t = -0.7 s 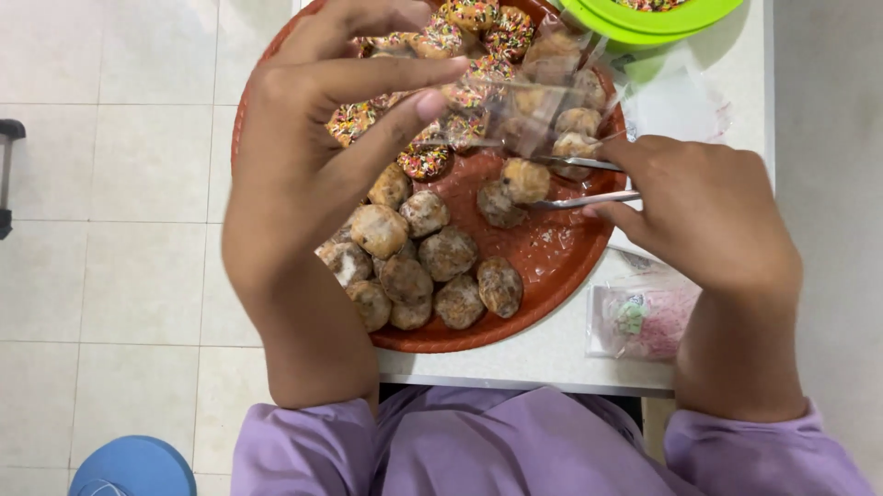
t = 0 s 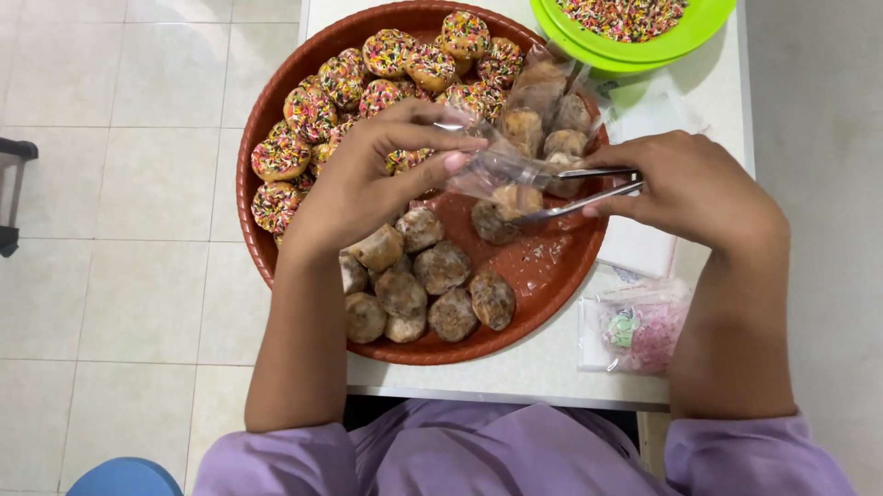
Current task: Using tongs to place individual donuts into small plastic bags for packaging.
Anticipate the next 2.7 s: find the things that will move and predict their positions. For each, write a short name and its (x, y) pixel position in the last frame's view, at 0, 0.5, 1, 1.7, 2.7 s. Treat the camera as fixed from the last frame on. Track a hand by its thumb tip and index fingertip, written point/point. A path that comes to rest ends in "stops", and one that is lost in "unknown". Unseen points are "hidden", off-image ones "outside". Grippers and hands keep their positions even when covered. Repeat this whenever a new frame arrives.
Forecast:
metal tongs: (586, 190) (632, 160) (606, 151) (583, 159) (582, 165)
small clear plastic bag: (494, 165) (463, 142) (465, 149) (467, 161) (450, 171)
golden sugar-glazed donut: (517, 201) (534, 161) (517, 152) (496, 160) (466, 171)
left hand: (465, 161)/(485, 142) (434, 139)/(448, 117) (445, 145)/(457, 121) (457, 173)/(419, 68) (455, 179)/(445, 153)
right hand: (590, 213)/(582, 170) (634, 198)/(641, 133) (611, 191)/(624, 124) (593, 198)/(594, 131) (590, 198)/(593, 138)

